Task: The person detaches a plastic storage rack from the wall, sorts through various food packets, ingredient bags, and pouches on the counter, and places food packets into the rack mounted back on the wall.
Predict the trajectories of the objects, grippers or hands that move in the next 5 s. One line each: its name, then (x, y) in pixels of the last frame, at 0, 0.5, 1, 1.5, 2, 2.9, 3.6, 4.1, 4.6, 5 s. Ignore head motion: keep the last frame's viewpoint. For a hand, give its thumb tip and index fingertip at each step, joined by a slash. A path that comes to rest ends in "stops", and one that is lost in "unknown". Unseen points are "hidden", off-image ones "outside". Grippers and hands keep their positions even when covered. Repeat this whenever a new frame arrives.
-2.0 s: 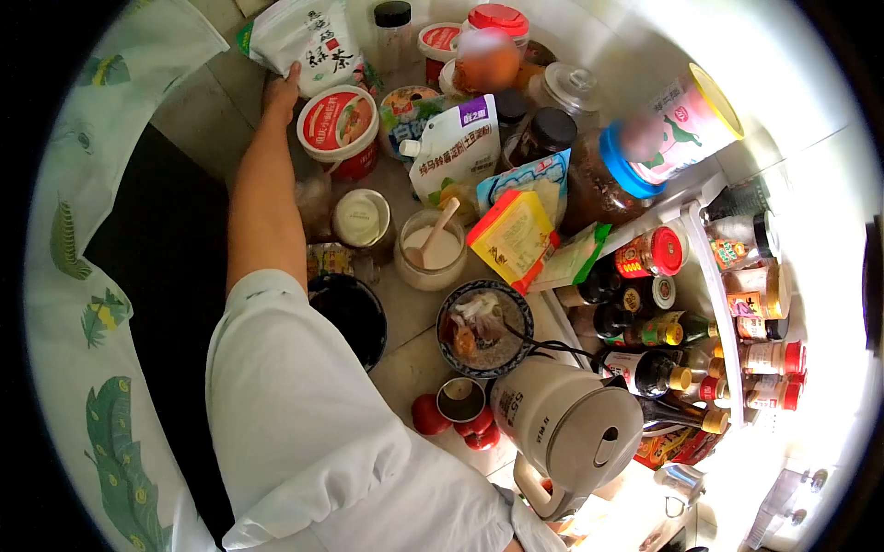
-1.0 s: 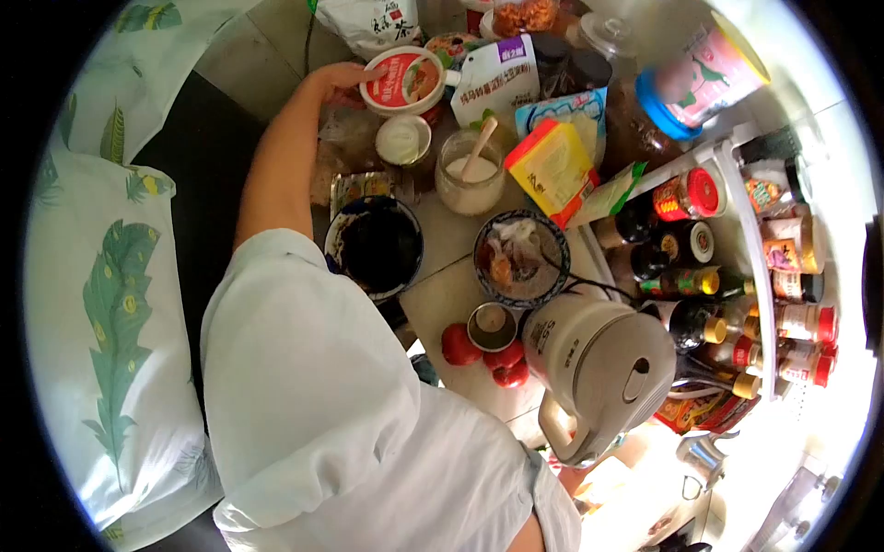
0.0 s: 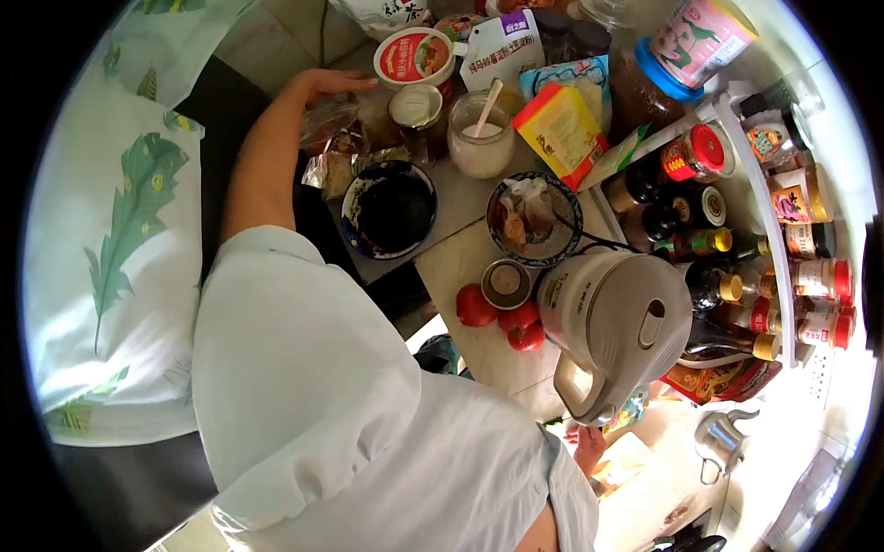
clear plastic bag with reddish food: (336, 121) (368, 124) (358, 105) (352, 0) outside (689, 427) (673, 417) (651, 418) (653, 424) (656, 429)
bunch of colorful foil food packets: (340, 164) (340, 164) (340, 164) (340, 164) (340, 164) (340, 164) (340, 164) (345, 153) (350, 143) (345, 140)
small yellow and blue sauce pouch: (626, 411) (622, 409) (622, 409) (619, 411) (609, 405) stops
left hand: (375, 90)/(360, 80) (390, 142)/(371, 106) (329, 91)/(324, 89) (326, 9)/(309, 3) outside (694, 423)/(696, 406) (670, 464)/(671, 445) (325, 103)/(317, 97) (333, 148)/(327, 145) (339, 145)/(332, 141)
right hand: (583, 423)/(578, 423) (584, 424)/(582, 416) (586, 424)/(584, 417) (588, 424)/(587, 415) (589, 468)/(594, 464) (586, 485)/(594, 479) (661, 444)/(682, 435) (658, 444)/(677, 438) (651, 445)/(665, 443) (655, 446)/(659, 438)

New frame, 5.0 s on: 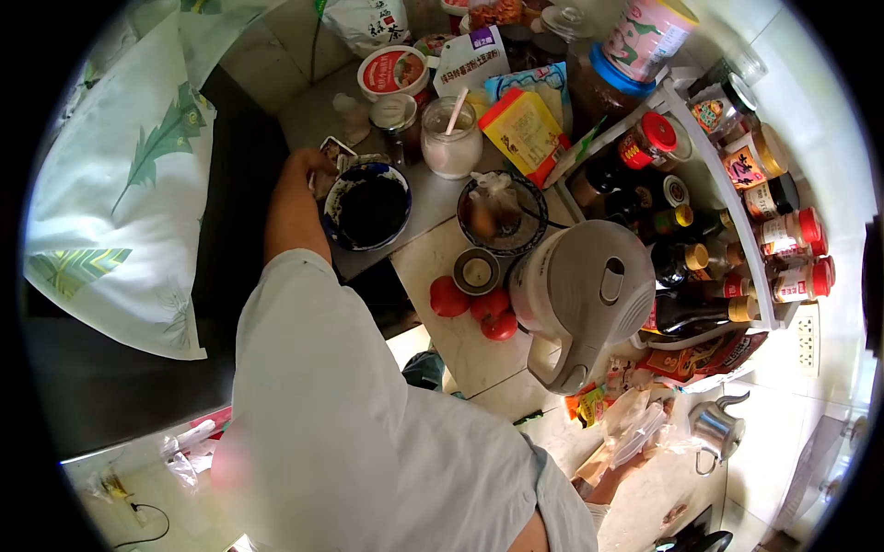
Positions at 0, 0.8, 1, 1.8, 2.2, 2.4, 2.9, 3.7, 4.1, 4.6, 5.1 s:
bunch of colorful foil food packets: (331, 157) (331, 140) (320, 109) (656, 423) (585, 453) (583, 468) (591, 465) stops
thin plastic bag of white powder: (351, 117) (351, 117) (351, 117) (351, 117) (351, 117) (351, 117) (345, 119) (353, 25) (710, 429) (683, 528) (693, 502)
left hand: (327, 161)/(320, 157) (322, 142)/(311, 138) (305, 106)/(294, 113) (682, 457)/(686, 416) (597, 467)/(607, 452) (604, 479)/(625, 469) (336, 93)/(302, 106) (315, 36)/(322, 40) (720, 483)/(728, 481) outside outside/(716, 538)
right hand: (642, 441)/(646, 434) (642, 440)/(649, 437) (642, 439)/(653, 437) (634, 473)/(652, 464) (616, 486)/(628, 477) (614, 484)/(625, 475) (611, 482)/(621, 474) (619, 494)/(631, 486) outside/(672, 551) outside outside

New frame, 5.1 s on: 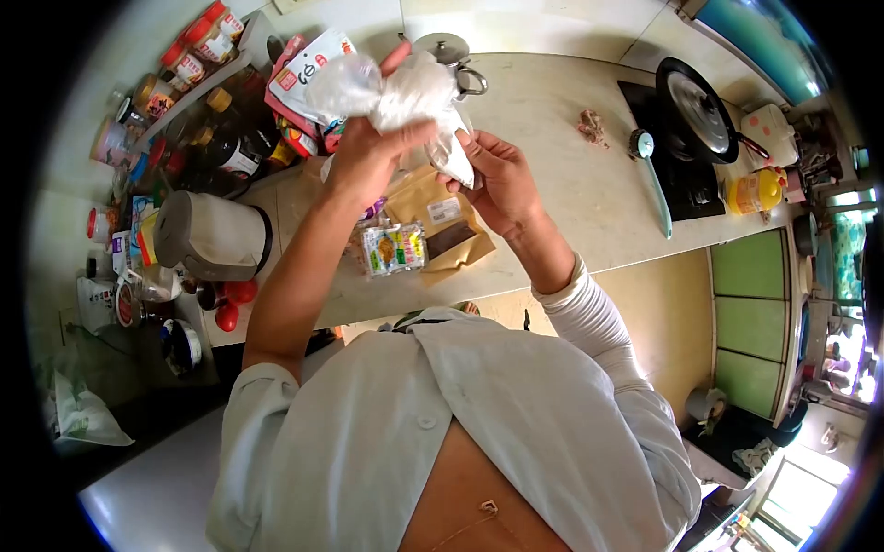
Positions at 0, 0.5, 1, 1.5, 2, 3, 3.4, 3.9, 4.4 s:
thin plastic bag of white powder: (412, 108) (409, 118) (516, 109) (567, 156) (570, 156) (572, 147) (553, 106) (534, 160) (559, 185)
left hand: (439, 130)/(409, 61) (399, 87)/(395, 91) (510, 109)/(471, 67) (559, 136)/(563, 115) (560, 143)/(576, 129) (589, 112)/(574, 105) (551, 105)/(540, 106) (484, 128)/(488, 126) (521, 166)/(527, 169)
right hand: (471, 133)/(449, 137) (455, 138)/(438, 150) (549, 144)/(535, 155) (583, 148)/(590, 120) (592, 133)/(584, 126) (578, 147)/(577, 136) (614, 121)/(609, 116) (579, 149)/(577, 145) (605, 152)/(597, 160)

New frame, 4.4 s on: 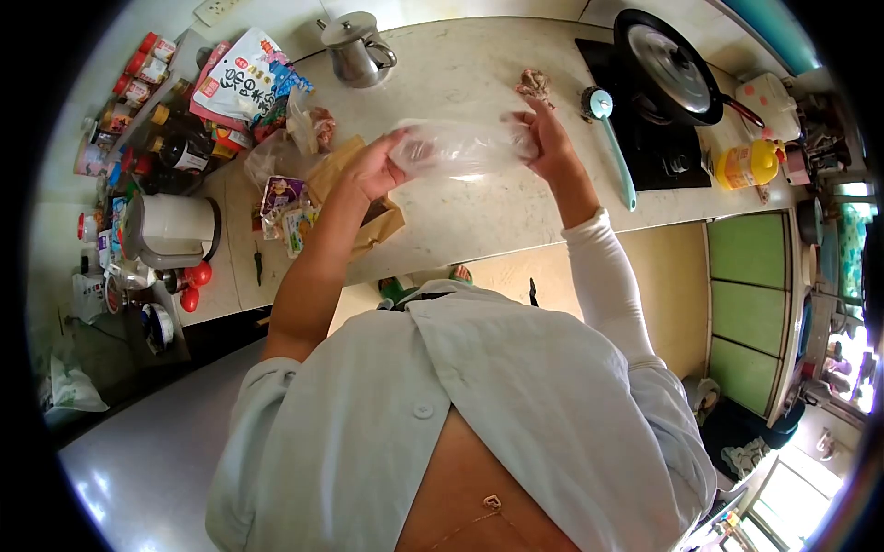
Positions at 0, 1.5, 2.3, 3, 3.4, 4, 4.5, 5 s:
thin plastic bag of white powder: (463, 149) (466, 177) (441, 158) stops
white and yellow spouted pouch with purple label: hidden hidden (86, 279) (88, 274) (107, 253) (110, 251) (78, 247) (109, 221)
left hand: (410, 133)/(423, 135) (463, 162)/(456, 130) (349, 158)/(337, 152) (95, 279)/(90, 281) (98, 270)/(96, 274) (109, 257)/(107, 258) (62, 260)/(62, 259) (55, 225)/(56, 224)
right hand: (519, 106)/(509, 116) (493, 138)/(491, 139) (467, 157)/(458, 152) (326, 169)/(324, 167) (324, 193)/(323, 191) (304, 201)/(304, 199) (310, 205)/(311, 202) (385, 212)/(380, 205)

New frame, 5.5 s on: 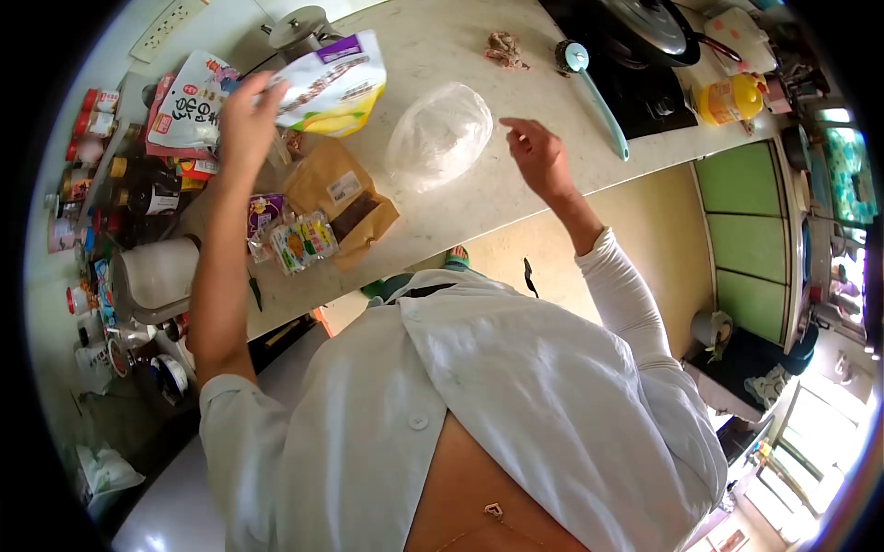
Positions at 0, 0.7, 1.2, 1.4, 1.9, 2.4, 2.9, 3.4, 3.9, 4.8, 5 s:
white and yellow spouted pouch with purple label: (331, 88) (351, 102) (345, 115) (359, 114) (364, 128) (355, 138) (352, 135) (350, 153) (360, 130) (380, 104) (383, 93)
left hand: (286, 83)/(275, 78) (324, 120)/(323, 117) (344, 77)/(343, 73) (352, 76)/(352, 70) (349, 73)/(351, 61) (335, 72)/(340, 62) (335, 82)/(341, 68) (333, 91)/(341, 76) (345, 95)/(349, 85) (353, 103)/(354, 98) (368, 127)/(363, 117)
right hand: (512, 137)/(504, 125) (295, 117)/(296, 105) (331, 79)/(312, 77) (347, 60)/(331, 53) (358, 70)/(345, 61) (349, 70)/(338, 63) (333, 81)/(337, 67) (340, 95)/(316, 87) (335, 96)/(333, 86) (345, 116)/(336, 111) (352, 134)/(329, 123)

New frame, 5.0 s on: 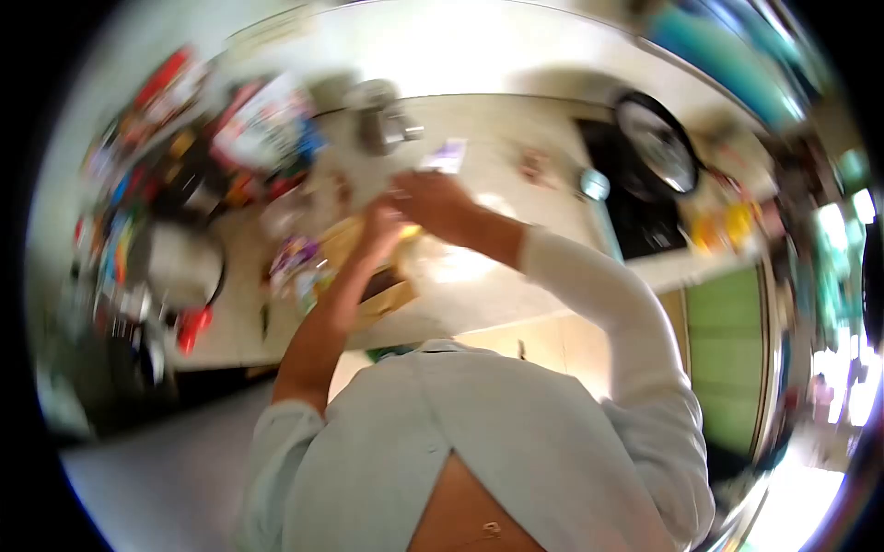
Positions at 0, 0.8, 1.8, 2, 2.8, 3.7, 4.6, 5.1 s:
white and yellow spouted pouch with purple label: (432, 186) (378, 203) stops
left hand: (416, 214)/(414, 203) (81, 271)/(90, 269) (118, 223)/(121, 216) (103, 232)/(107, 225) (87, 317)/(87, 310) (319, 243)/(328, 247) (434, 130)/(430, 130) (358, 266)/(380, 290)
right hand: (408, 218)/(393, 202) (318, 229)/(292, 216) (301, 271)/(290, 262) (298, 267)/(289, 257) (394, 326)/(381, 317) (578, 450)/(578, 444) (620, 404)/(622, 397) (639, 350)/(637, 346)

